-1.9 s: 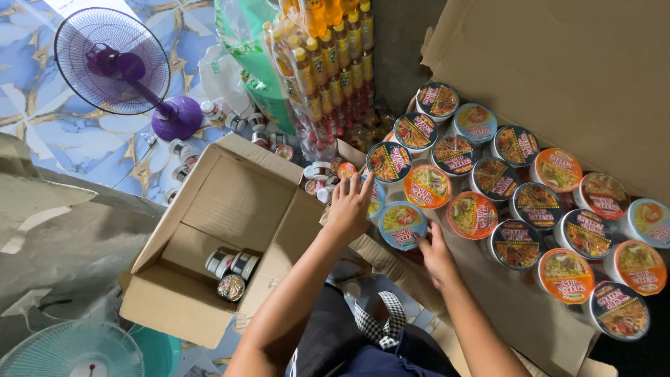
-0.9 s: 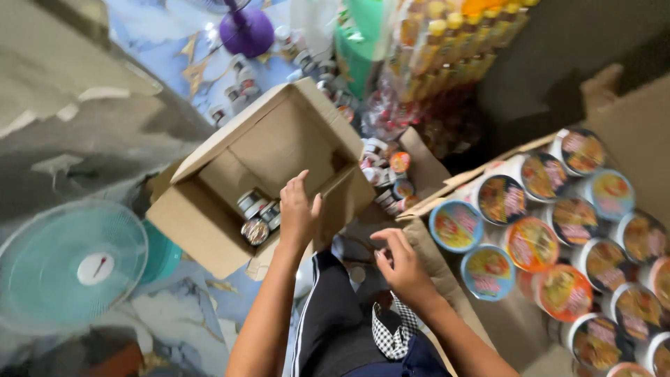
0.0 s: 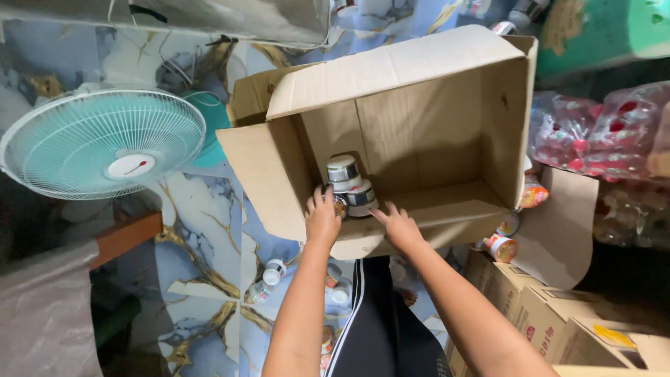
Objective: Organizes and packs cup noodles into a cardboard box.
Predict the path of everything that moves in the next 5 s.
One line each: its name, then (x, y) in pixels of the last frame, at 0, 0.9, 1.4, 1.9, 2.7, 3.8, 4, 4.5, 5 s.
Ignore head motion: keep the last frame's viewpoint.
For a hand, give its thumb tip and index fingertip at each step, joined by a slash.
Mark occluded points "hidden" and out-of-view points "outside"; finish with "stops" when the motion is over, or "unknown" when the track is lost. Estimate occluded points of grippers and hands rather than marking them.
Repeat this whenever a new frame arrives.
dark-lidded noodle cup: (342, 171) (340, 166) (353, 178) (433, 195) outside outside outside outside outside
dark-lidded noodle cup: (360, 198) (365, 194) (399, 191) (520, 199) outside outside outside outside outside
left hand: (340, 216)/(331, 185) (352, 193)/(343, 158) (350, 189)/(329, 170) (410, 216)/(393, 179) outside outside outside outside outside
right hand: (391, 227)/(372, 206) (377, 214)/(360, 181) (414, 197)/(411, 183) (536, 229)/(497, 210) outside outside outside outside outside

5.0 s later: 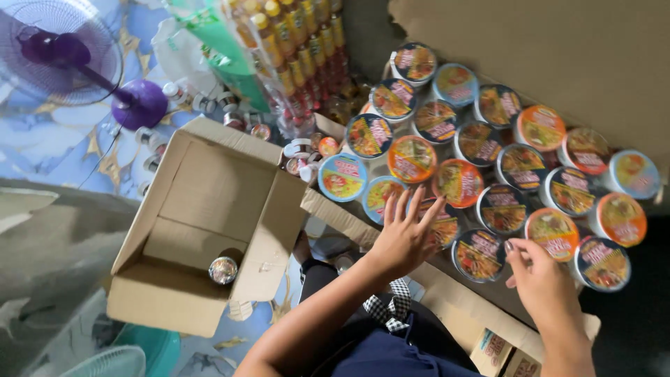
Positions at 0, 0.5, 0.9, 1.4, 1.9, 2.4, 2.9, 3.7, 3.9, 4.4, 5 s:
dark-lidded noodle cup: (223, 270) (223, 270) (223, 270) (223, 270) (231, 262) (235, 251) (238, 249) (206, 220) (191, 220) (127, 207) (317, 186)
orange-lidded noodle cup: hidden hidden hidden hidden hidden hidden hidden (302, 128) (265, 119) (176, 88) (409, 167)
left hand: (434, 247)/(439, 195) (244, 227)/(219, 209) (211, 277)/(194, 271) (239, 284)/(218, 284) (247, 276)/(231, 277) (250, 268)/(235, 266) (253, 264)/(239, 263) (222, 233)/(217, 233) (209, 233)/(210, 231) (155, 223)/(172, 209) (303, 194)/(310, 173)
right hand: (505, 252)/(506, 247) (279, 229)/(277, 223) (267, 218)/(265, 220) (320, 162)/(318, 160) (321, 172)/(331, 163) (331, 151)/(323, 159) (331, 144)/(328, 151) (296, 143)/(316, 123) (266, 135)/(273, 106) (195, 122)/(191, 80) (410, 208)/(445, 154)

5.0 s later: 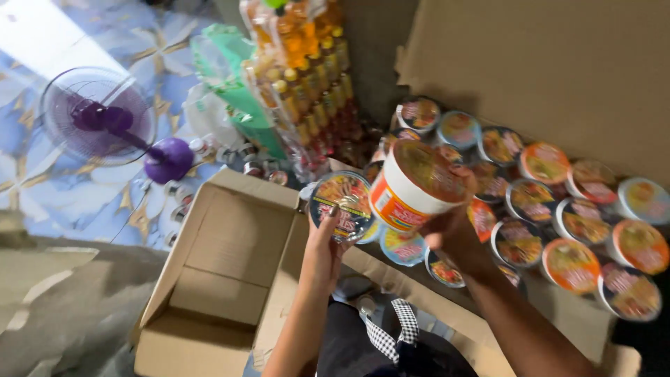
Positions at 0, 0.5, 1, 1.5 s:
dark-lidded noodle cup: (342, 205) (537, 293) (526, 305) (524, 293)
orange-lidded noodle cup: (419, 186) (657, 317) (599, 322) (572, 310)
left hand: (329, 215)/(333, 198) (530, 283)/(520, 256) (520, 314)/(507, 281) (507, 315)/(527, 285)
right hand: (423, 221)/(450, 174) outside (619, 351)/(629, 326) (552, 332)/(596, 295)

